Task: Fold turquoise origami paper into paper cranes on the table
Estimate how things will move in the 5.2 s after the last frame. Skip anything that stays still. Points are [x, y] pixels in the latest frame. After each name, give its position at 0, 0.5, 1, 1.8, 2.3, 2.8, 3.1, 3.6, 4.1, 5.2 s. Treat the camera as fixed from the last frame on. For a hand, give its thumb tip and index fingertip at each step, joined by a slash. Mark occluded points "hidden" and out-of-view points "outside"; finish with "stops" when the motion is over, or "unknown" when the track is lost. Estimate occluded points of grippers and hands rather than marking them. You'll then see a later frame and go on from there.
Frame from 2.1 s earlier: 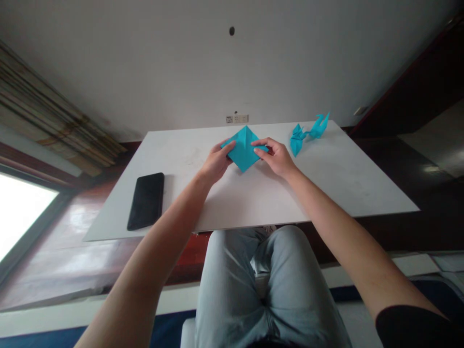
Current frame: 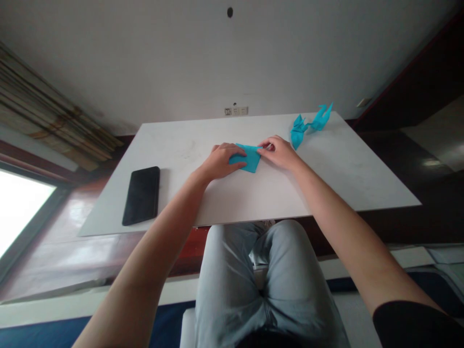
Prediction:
partly folded turquoise origami paper: [248, 158] [247, 157] [246, 157] [243, 157] [244, 157] [245, 157] [245, 158] [246, 159] [246, 141] [250, 157]
left hand: [244, 164]/[248, 157] [240, 161]/[247, 158] [246, 164]/[247, 161] [240, 161]/[231, 151] [238, 150]/[237, 141] [242, 162]/[242, 154] [240, 159]/[239, 151] [242, 165]/[233, 153] [239, 143]/[239, 141] [246, 167]/[250, 154]
right hand: [256, 151]/[258, 149] [257, 155]/[251, 141] [249, 156]/[251, 151] [247, 164]/[244, 153] [245, 165]/[244, 153] [247, 161]/[246, 154] [250, 156]/[251, 151] [250, 157]/[255, 150] [254, 140]/[252, 141] [261, 149]/[252, 147]

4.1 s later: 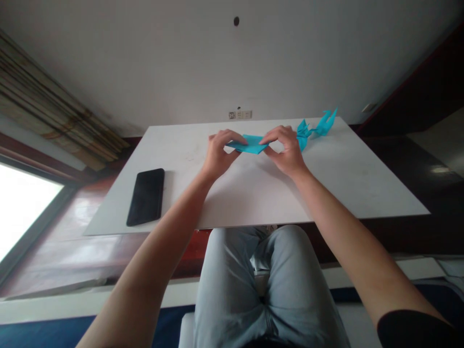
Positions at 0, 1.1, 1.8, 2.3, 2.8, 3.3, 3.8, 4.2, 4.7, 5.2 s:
partly folded turquoise origami paper: [250, 145] [253, 160] [250, 162] [248, 167] [246, 168] [249, 169] [250, 170] [250, 169] [250, 163] [252, 151]
left hand: [243, 147]/[243, 144] [249, 170]/[253, 157] [251, 171]/[253, 157] [250, 180]/[251, 161] [241, 167]/[231, 161] [246, 162]/[250, 162] [246, 168]/[249, 157] [247, 173]/[238, 154] [249, 165]/[240, 155] [249, 156]/[241, 142]
right hand: [258, 144]/[256, 145] [265, 153]/[256, 150] [255, 164]/[251, 162] [255, 167]/[251, 161] [252, 169]/[246, 160] [251, 169]/[248, 157] [253, 170]/[244, 155] [252, 169]/[255, 162] [251, 162]/[259, 158] [254, 150]/[259, 141]

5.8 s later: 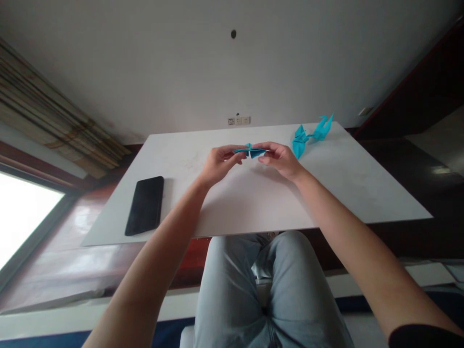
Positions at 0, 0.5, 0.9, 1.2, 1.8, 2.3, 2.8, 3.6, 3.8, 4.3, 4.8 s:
partly folded turquoise origami paper: [249, 152] [251, 159] [254, 163] [252, 168] [250, 170] [252, 174] [250, 177] [250, 176] [251, 176] [250, 175] [250, 170]
left hand: [247, 155]/[246, 154] [250, 155]/[244, 148] [248, 154]/[247, 156] [253, 160]/[245, 156] [248, 155]/[243, 153] [243, 159]/[238, 158] [246, 173]/[249, 164] [233, 181]/[241, 173] [240, 179]/[240, 177] [243, 183]/[244, 172] [244, 168]/[240, 166]
right hand: [256, 160]/[252, 149] [254, 156]/[256, 146] [256, 153]/[259, 153] [251, 157]/[252, 154] [251, 154]/[255, 163] [249, 159]/[254, 157] [253, 158]/[255, 161] [254, 186]/[262, 177] [257, 190]/[256, 175] [259, 178]/[257, 175] [255, 165]/[258, 158]

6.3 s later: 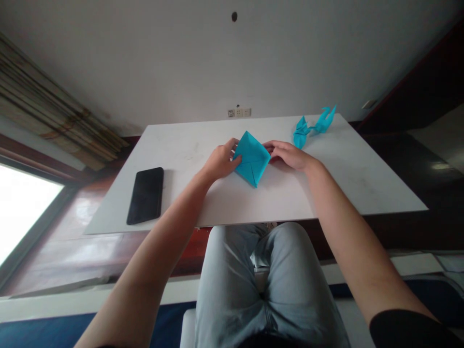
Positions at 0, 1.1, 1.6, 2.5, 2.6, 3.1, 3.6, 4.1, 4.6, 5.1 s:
partly folded turquoise origami paper: [252, 159] [247, 160] [248, 162] [248, 161] [247, 163] [246, 163] [245, 164] [242, 149] [245, 158] [247, 161]
left hand: [240, 158]/[240, 149] [251, 174]/[254, 155] [252, 179]/[252, 158] [250, 171]/[254, 165] [250, 171]/[254, 163] [245, 168]/[242, 152] [246, 171]/[238, 153] [231, 152]/[236, 148] [239, 165]/[243, 160] [240, 164]/[247, 158]
right hand: [267, 156]/[259, 150] [253, 162]/[257, 155] [252, 151]/[259, 149] [263, 141]/[260, 134] [259, 147]/[253, 141] [253, 163]/[254, 145] [251, 164]/[258, 147] [259, 141]/[267, 147] [248, 163]/[253, 162] [253, 163]/[251, 156]

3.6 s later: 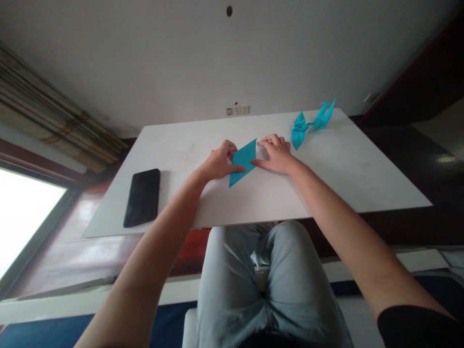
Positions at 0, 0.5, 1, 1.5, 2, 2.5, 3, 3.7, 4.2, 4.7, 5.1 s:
partly folded turquoise origami paper: [243, 162] [240, 147] [242, 157] [245, 160] [245, 160] [246, 162] [248, 162] [246, 152] [244, 155] [242, 162] [243, 165]
left hand: [244, 170]/[235, 152] [228, 151]/[233, 147] [237, 165]/[241, 159] [237, 164]/[245, 156] [240, 162]/[239, 157] [232, 169]/[238, 166] [235, 162]/[235, 160] [243, 163]/[247, 140] [244, 165]/[248, 146] [236, 155]/[243, 150] [241, 166]/[250, 156]
right hand: [249, 163]/[256, 146] [257, 139]/[265, 145] [245, 162]/[250, 161] [251, 161]/[249, 154] [250, 155]/[252, 161] [254, 174]/[261, 168] [252, 176]/[249, 156] [253, 146]/[251, 143] [253, 157]/[249, 149] [251, 159]/[246, 158] [253, 167]/[247, 160]

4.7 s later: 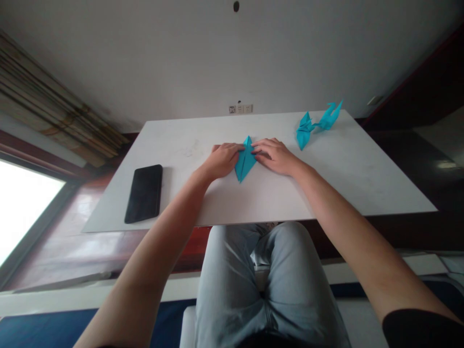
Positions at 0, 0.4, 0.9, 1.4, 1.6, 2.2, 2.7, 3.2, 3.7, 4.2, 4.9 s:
partly folded turquoise origami paper: [245, 160] [247, 164] [247, 163] [246, 159] [248, 158] [252, 141] [250, 139] [251, 142] [247, 148] [250, 165] [249, 163]
left hand: [239, 154]/[247, 148] [245, 165]/[254, 155] [243, 169]/[238, 152] [240, 157]/[236, 151] [241, 151]/[236, 145] [244, 146]/[236, 134] [243, 143]/[240, 142] [246, 136]/[240, 141] [244, 146]/[241, 139] [248, 164]/[245, 154] [246, 169]/[244, 157]
right hand: [254, 158]/[249, 157] [256, 166]/[251, 159] [253, 168]/[249, 146] [252, 165]/[255, 144] [249, 159]/[256, 139] [257, 140]/[264, 134] [257, 142]/[258, 142] [258, 138]/[262, 139] [254, 151]/[252, 142] [253, 172]/[252, 164] [251, 166]/[251, 155]

